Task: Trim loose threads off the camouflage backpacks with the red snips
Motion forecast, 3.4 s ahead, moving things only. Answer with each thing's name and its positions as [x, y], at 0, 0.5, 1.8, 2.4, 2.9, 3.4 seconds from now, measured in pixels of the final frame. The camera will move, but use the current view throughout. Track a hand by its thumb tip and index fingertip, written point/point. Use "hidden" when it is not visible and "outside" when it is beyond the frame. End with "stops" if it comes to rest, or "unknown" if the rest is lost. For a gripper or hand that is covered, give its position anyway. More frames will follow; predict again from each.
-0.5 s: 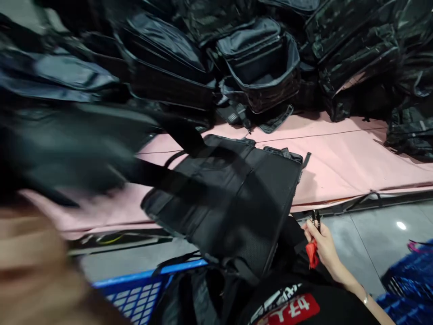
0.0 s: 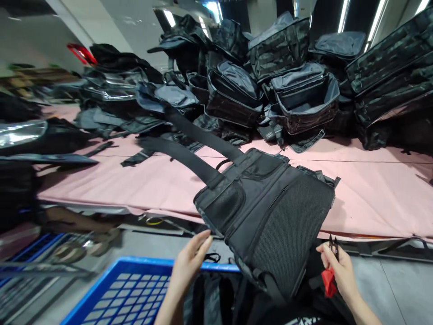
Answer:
camouflage backpack: [267, 217] [267, 198] hidden [258, 192] [257, 190] [258, 188]
red thread snips: [332, 259] [318, 241] [316, 233] [301, 255] [301, 252] [300, 249]
left hand: [216, 239]/[213, 233] [271, 242]/[257, 219] unknown
right hand: [324, 247]/[319, 251] [312, 228]/[311, 218] [316, 233]/[314, 223] [295, 264]/[294, 248] [297, 259]/[296, 247] [297, 260]/[291, 247]

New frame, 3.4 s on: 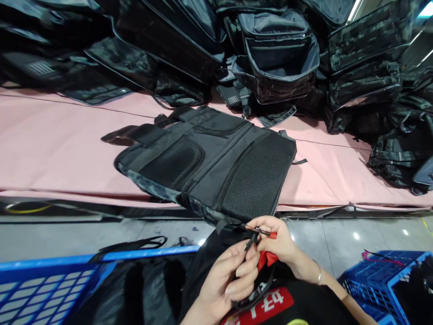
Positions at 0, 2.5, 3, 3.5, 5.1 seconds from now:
camouflage backpack: [211, 165] [160, 203] [169, 223] [179, 243] [174, 226]
red thread snips: [262, 233] [271, 213] [274, 218] [278, 224] hidden
left hand: [246, 251]/[246, 264] [186, 214]/[188, 205] unknown
right hand: [257, 246]/[251, 232] [260, 218]/[263, 214] unknown

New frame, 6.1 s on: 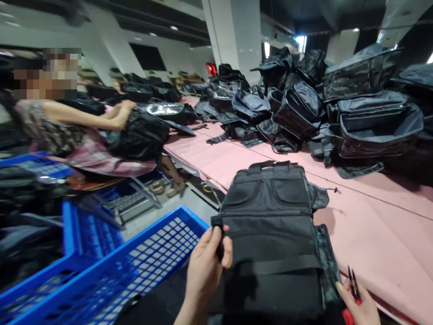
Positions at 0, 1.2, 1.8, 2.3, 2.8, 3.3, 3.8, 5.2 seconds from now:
camouflage backpack: [271, 244] [273, 227] [274, 222] [276, 221] [270, 219] [272, 215] [295, 212] [294, 207]
red thread snips: [353, 289] [328, 267] [332, 273] [355, 298] [352, 291] [351, 298] [365, 316] [344, 309]
left hand: [222, 228]/[226, 229] [305, 262]/[305, 266] [311, 266]/[307, 269] [336, 295]/[336, 296] [320, 282]/[315, 275] [313, 282]/[308, 275] [308, 268]/[309, 245] [313, 278]/[322, 269]
right hand: [340, 286]/[345, 287] [326, 272]/[323, 257] [331, 278]/[326, 268] [341, 282]/[341, 295] [353, 295]/[349, 284] [351, 300]/[348, 296] [361, 311]/[358, 304] [338, 299]/[337, 298]

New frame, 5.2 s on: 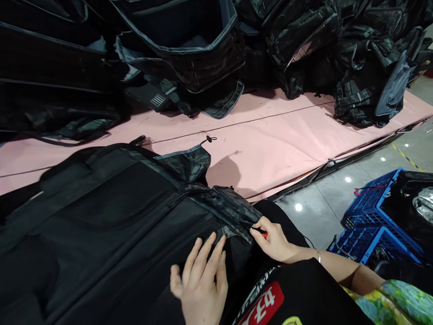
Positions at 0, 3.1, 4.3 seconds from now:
camouflage backpack: [115, 239] [224, 161] [204, 166]
red thread snips: [260, 232] [207, 233] [237, 204]
left hand: [220, 256]/[224, 240] [227, 235]/[228, 231] [198, 206]/[205, 207]
right hand: [253, 233]/[254, 231] [211, 233]/[212, 229] [232, 210]/[231, 201]

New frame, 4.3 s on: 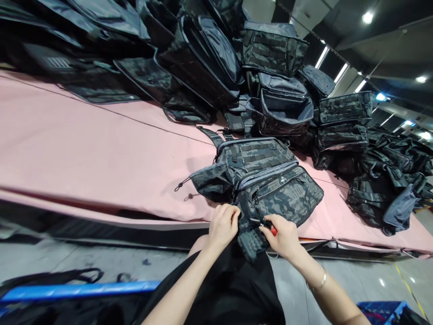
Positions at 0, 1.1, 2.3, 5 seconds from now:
camouflage backpack: [264, 185] [260, 185] [262, 181] [256, 200]
red thread snips: [268, 226] [285, 226] [284, 237] hidden
left hand: [238, 211]/[238, 215] [253, 234]/[251, 234] [253, 212]/[251, 210] unknown
right hand: [263, 227]/[264, 220] [280, 229]/[282, 223] [277, 239]/[278, 226] [213, 274]/[213, 270]

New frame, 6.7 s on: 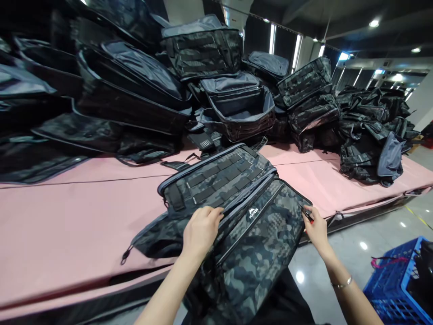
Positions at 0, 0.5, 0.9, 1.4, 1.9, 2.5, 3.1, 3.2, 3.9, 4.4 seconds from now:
camouflage backpack: [233, 221] [225, 230] [225, 229] [226, 227] [226, 227] [227, 228] [227, 228] [228, 228] [232, 221] [261, 203]
red thread snips: [308, 216] [243, 210] [237, 212] [239, 213] [238, 217] [237, 217] [238, 213] [238, 213] [275, 272] [331, 218]
left hand: [221, 214]/[221, 211] [217, 235]/[220, 230] [215, 233]/[217, 232] [223, 216]/[223, 219] [216, 216]/[217, 221] [210, 214]/[215, 221] [217, 217]/[219, 220] [223, 217]/[223, 220] [184, 265]/[187, 262] [262, 256]/[268, 250]
right hand: [304, 215]/[304, 208] [234, 209]/[242, 216] [227, 216]/[234, 220] [229, 215]/[234, 220] [234, 219]/[238, 215] [231, 217]/[235, 218] [228, 214]/[231, 217] [229, 215]/[232, 216] [262, 276]/[265, 284] [326, 214]/[325, 218]

